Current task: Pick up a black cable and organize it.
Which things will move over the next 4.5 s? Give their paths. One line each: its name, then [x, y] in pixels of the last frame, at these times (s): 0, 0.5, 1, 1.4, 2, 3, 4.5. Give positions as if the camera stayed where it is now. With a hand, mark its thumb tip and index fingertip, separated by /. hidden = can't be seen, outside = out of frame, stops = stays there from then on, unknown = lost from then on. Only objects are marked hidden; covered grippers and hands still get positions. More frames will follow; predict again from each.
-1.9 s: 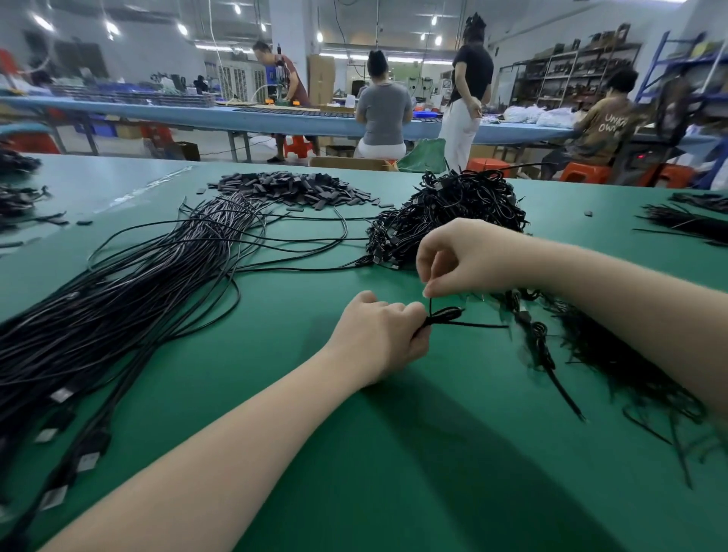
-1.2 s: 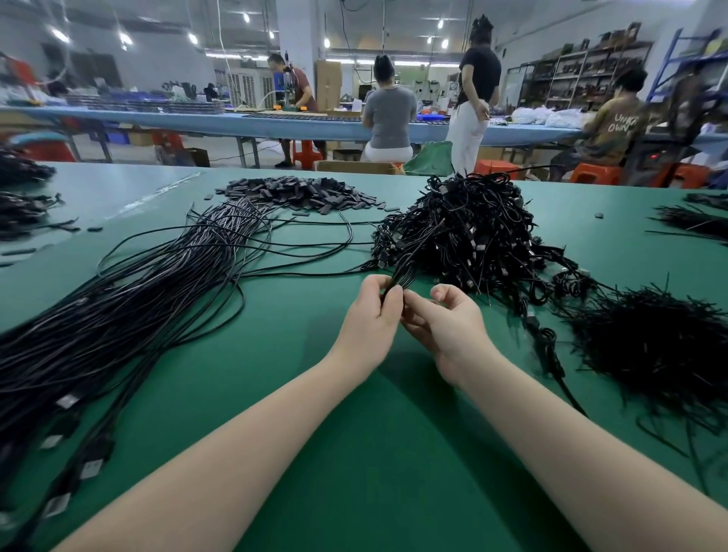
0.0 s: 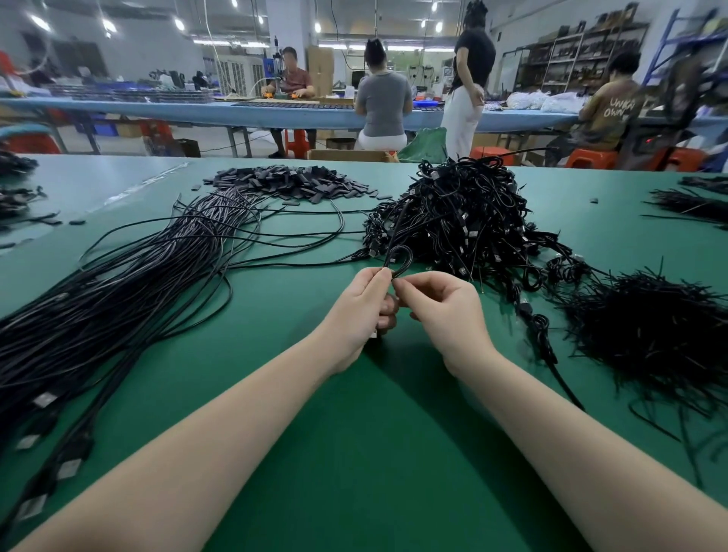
black USB cable: [390, 277] [367, 287] [383, 286] [388, 278] [399, 277] [393, 275] [365, 295]
black twist tie: [394, 280] [387, 285] [393, 282] [403, 272] [408, 271] [402, 276] [373, 294]
left hand: [386, 271]/[395, 282] [390, 273]/[376, 303] [366, 286]/[408, 268] [404, 272]/[394, 277] [392, 286]/[410, 262] [395, 280]/[399, 272] [377, 293]/[379, 298]
right hand: [395, 281]/[394, 286] [401, 289]/[406, 301] [397, 286]/[394, 288] [406, 278]/[402, 287] [418, 277]/[406, 270] [411, 279]/[401, 280] [388, 307]/[373, 287]

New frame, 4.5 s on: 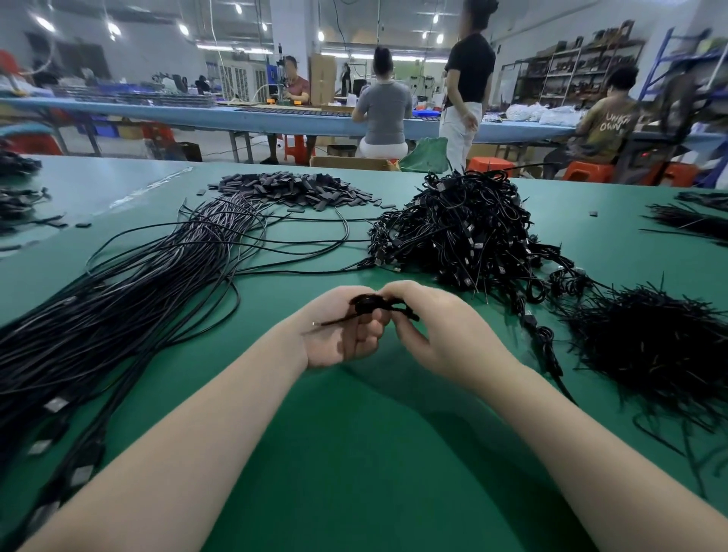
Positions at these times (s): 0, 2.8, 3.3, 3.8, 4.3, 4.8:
black USB cable: hidden [109, 51] [482, 315] [472, 336] [425, 437] [423, 447]
left hand: [385, 302]/[387, 307] outside [424, 265]/[413, 263] [388, 302]/[398, 291] [389, 309]/[386, 296] [373, 286]/[384, 288]
right hand: [395, 316]/[381, 296] [386, 319]/[382, 313] [460, 250]/[413, 276] [432, 280]/[417, 282] [402, 317]/[394, 306] [418, 284]/[411, 290]

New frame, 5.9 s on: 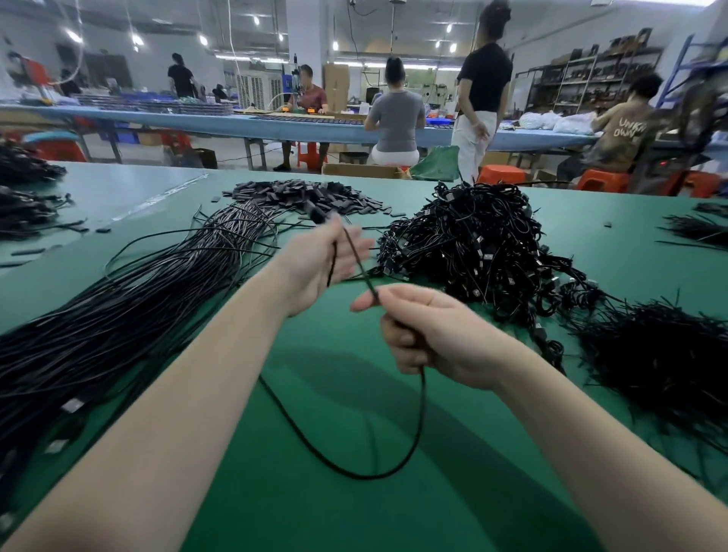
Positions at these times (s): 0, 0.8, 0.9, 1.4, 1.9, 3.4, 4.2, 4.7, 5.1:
black USB cable: [419, 421] [336, 238] [353, 252] [367, 251] [388, 301] [430, 330] [370, 281] [376, 286] [378, 286]
left hand: [340, 216]/[374, 235] [332, 180]/[356, 180] [349, 193]/[359, 216] [363, 207]/[403, 221] [397, 250]/[403, 276] [417, 338]/[402, 340] [368, 289]/[361, 318] [374, 294]/[365, 320] [376, 295]/[362, 322]
right hand: [376, 293]/[357, 312] [381, 327]/[376, 357] [401, 306]/[427, 335] [378, 304]/[362, 326] [399, 298]/[391, 304] [432, 331]/[452, 338] [589, 328]/[595, 327] [599, 323]/[613, 319] [597, 308]/[602, 313]

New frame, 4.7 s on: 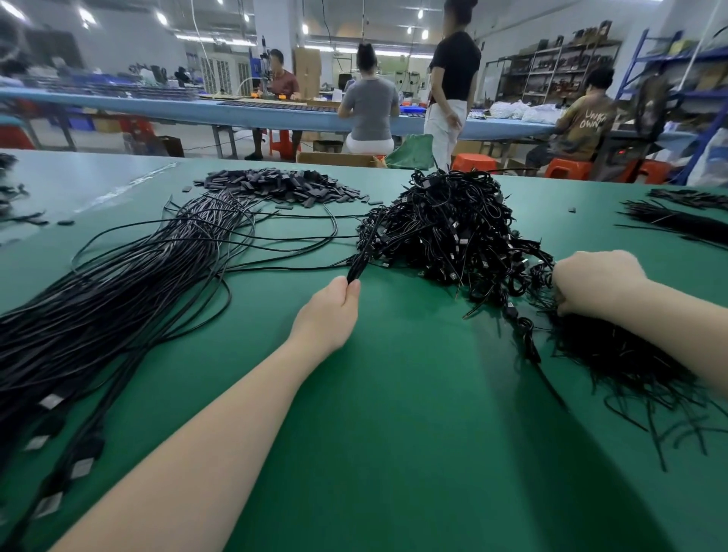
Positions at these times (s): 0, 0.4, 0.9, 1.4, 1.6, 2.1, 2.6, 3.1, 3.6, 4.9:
black USB cable: [355, 271] [358, 272] [358, 269] [390, 290] [390, 296] [421, 315] [386, 270] [387, 276] [391, 279] [403, 281]
black twist tie: hidden hidden [534, 264] [392, 278] [389, 289] [410, 306] [396, 284] [387, 285] [392, 288] [399, 287]
left hand: [353, 279]/[345, 305] [355, 280]/[343, 307] [357, 276]/[348, 305] [396, 294]/[376, 314] [394, 298]/[379, 308] [412, 315]/[396, 315] [388, 275]/[394, 296] [380, 277]/[381, 273] [385, 281]/[385, 278] [395, 295]/[396, 291]
right hand: [562, 300]/[574, 295] [560, 286]/[565, 290] [543, 255]/[542, 259] [399, 276]/[395, 276] [394, 282]/[390, 281] [403, 293]/[411, 292] [398, 284]/[409, 287] [386, 292]/[385, 296] [390, 293]/[390, 298] [395, 291]/[395, 292]

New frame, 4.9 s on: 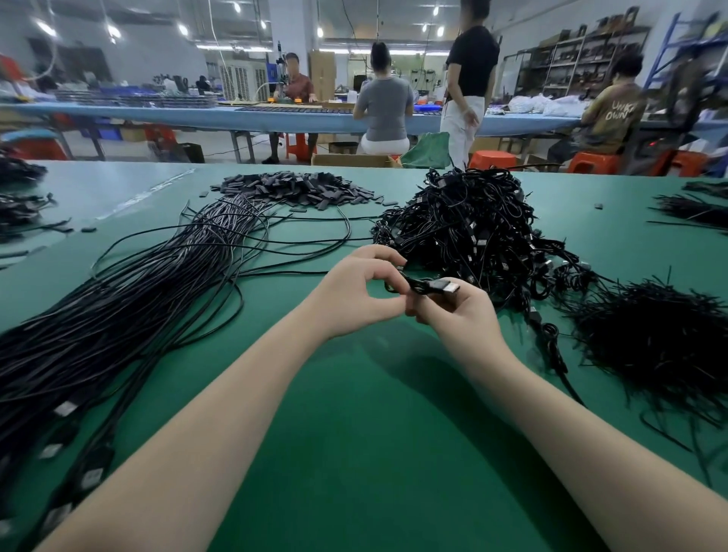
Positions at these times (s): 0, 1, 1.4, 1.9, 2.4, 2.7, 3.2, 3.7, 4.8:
black USB cable: [419, 286] [397, 301] [397, 287] [379, 294] [395, 280] [395, 291] [406, 276] [386, 291] hidden
left hand: [410, 301]/[411, 296] [389, 309]/[409, 297] [410, 302]/[408, 290] [392, 285]/[395, 279] [406, 289]/[407, 281] [403, 267]/[381, 255] [407, 279]/[415, 273] [396, 287]/[403, 295] [349, 269]/[340, 255]
right hand: [410, 297]/[410, 297] [406, 302]/[405, 304] [401, 299]/[400, 298] [417, 293]/[414, 296] [424, 295]/[416, 291] [423, 292]/[419, 286] [429, 295]/[425, 291] [425, 287]/[421, 287] [392, 273]/[403, 254]

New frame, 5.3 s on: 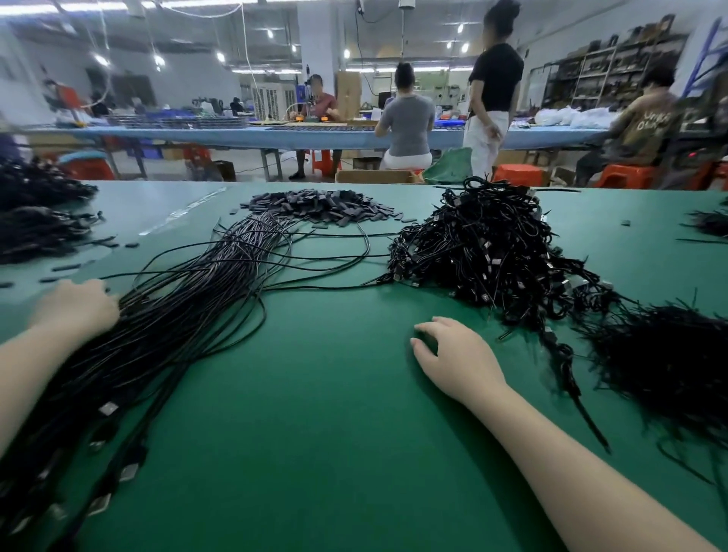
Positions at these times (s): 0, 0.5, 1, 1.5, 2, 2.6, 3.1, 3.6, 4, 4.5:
black USB cable: hidden [178, 161] [433, 269] [418, 302] [447, 286] [428, 270] [407, 312] [367, 287] [362, 242] [390, 261]
right hand: [414, 335]/[414, 324] [416, 333]/[416, 324] [424, 306]/[451, 259] [410, 320]/[416, 288] [477, 281]/[474, 273] [443, 289]/[424, 295] [424, 292]/[442, 325] [422, 295]/[437, 325] [406, 321]/[395, 336] [403, 296]/[393, 315]

